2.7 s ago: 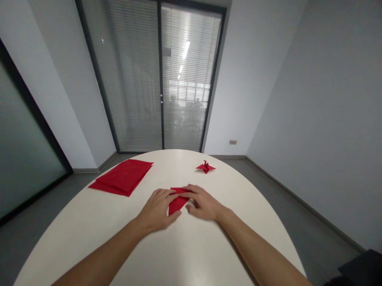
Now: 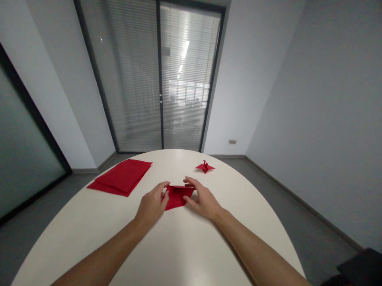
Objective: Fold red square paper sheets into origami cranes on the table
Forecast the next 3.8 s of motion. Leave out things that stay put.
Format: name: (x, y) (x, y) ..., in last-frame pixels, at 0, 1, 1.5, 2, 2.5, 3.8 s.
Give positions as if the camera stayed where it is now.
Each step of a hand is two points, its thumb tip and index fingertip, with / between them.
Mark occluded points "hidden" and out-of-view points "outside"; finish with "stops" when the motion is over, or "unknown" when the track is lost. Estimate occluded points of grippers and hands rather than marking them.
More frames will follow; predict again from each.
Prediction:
partly folded red paper: (177, 197) (176, 198) (177, 199) (178, 199) (182, 204) (179, 198)
left hand: (166, 191)/(169, 184) (167, 191)/(168, 184) (168, 194)/(173, 188) (173, 205)/(178, 191) (178, 214)/(183, 199) (177, 207)/(178, 191)
right hand: (187, 198)/(185, 178) (189, 200)/(180, 184) (189, 204)/(177, 192) (185, 208)/(176, 202) (185, 207)/(179, 194) (184, 208)/(180, 189)

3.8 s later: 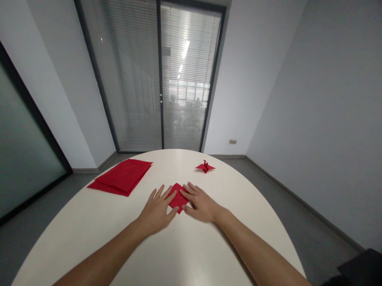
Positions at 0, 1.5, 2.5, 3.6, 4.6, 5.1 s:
left hand: (176, 208)/(178, 192) (174, 208)/(179, 200) (174, 205)/(177, 201) (172, 203)/(176, 205) (172, 199)/(173, 203) (170, 200)/(176, 198)
right hand: (183, 209)/(179, 190) (184, 210)/(180, 192) (185, 201)/(185, 203) (181, 214)/(179, 198) (186, 199)/(181, 195) (187, 200)/(180, 202)

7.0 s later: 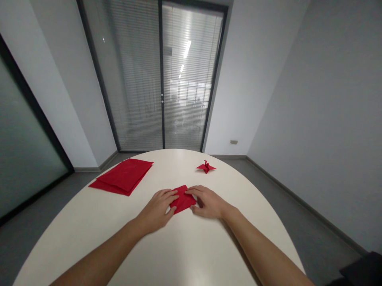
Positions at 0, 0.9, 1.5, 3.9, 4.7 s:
left hand: (173, 207)/(181, 198) (178, 208)/(187, 200) (179, 213)/(188, 205) (180, 211)/(181, 218) (178, 206)/(182, 196)
right hand: (193, 209)/(184, 194) (191, 199)/(185, 191) (191, 197)/(186, 190) (185, 205)/(182, 196) (186, 202)/(182, 196)

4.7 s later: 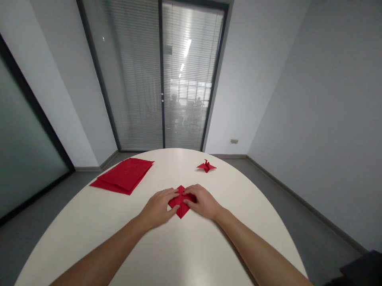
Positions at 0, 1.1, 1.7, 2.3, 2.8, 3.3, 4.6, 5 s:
left hand: (177, 206)/(181, 195) (176, 199)/(180, 195) (172, 202)/(176, 199) (171, 197)/(173, 197) (171, 194)/(171, 195) (172, 193)/(171, 193) (176, 198)/(180, 193) (178, 202)/(182, 193)
right hand: (186, 201)/(182, 196) (190, 200)/(182, 191) (194, 196)/(190, 195) (191, 200)/(189, 194) (189, 191)/(188, 191) (188, 191)/(189, 190) (189, 197)/(184, 196) (187, 202)/(181, 196)

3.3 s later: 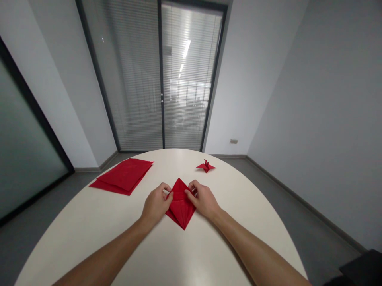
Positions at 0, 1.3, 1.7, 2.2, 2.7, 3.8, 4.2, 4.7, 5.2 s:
partly folded red paper: (181, 204) (182, 206) (182, 207) (183, 209) (183, 212) (180, 202) stops
left hand: (171, 193)/(170, 193) (176, 199)/(179, 193) (178, 202)/(181, 193) (177, 202)/(180, 194) (175, 201)/(177, 191) (173, 201)/(174, 190) (172, 200)/(174, 190) (173, 199)/(174, 190) (174, 202)/(176, 190)
right hand: (188, 191)/(189, 190) (188, 198)/(184, 196) (187, 202)/(180, 196) (186, 208)/(177, 199) (188, 211)/(177, 204) (188, 201)/(183, 202) (187, 211)/(183, 212) (187, 211)/(194, 215) (184, 208)/(179, 193)

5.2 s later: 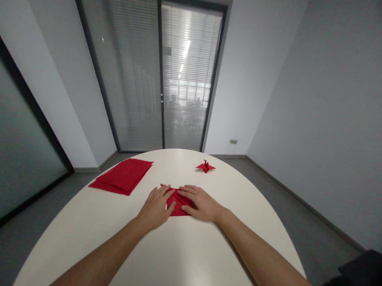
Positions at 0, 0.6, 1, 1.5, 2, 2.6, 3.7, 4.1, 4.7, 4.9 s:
left hand: (173, 202)/(175, 191) (172, 199)/(171, 189) (173, 200)/(174, 188) (172, 201)/(176, 194) (171, 198)/(173, 198) (169, 197)/(172, 195) (173, 200)/(177, 193) (174, 202)/(178, 192) (172, 199)/(178, 195) (173, 200)/(179, 198)
right hand: (183, 208)/(178, 193) (185, 205)/(179, 199) (187, 201)/(181, 199) (188, 200)/(186, 201) (190, 197)/(186, 198) (190, 197)/(183, 197) (186, 206)/(182, 207) (186, 210)/(179, 208) (186, 212)/(177, 208) (185, 213)/(178, 211)

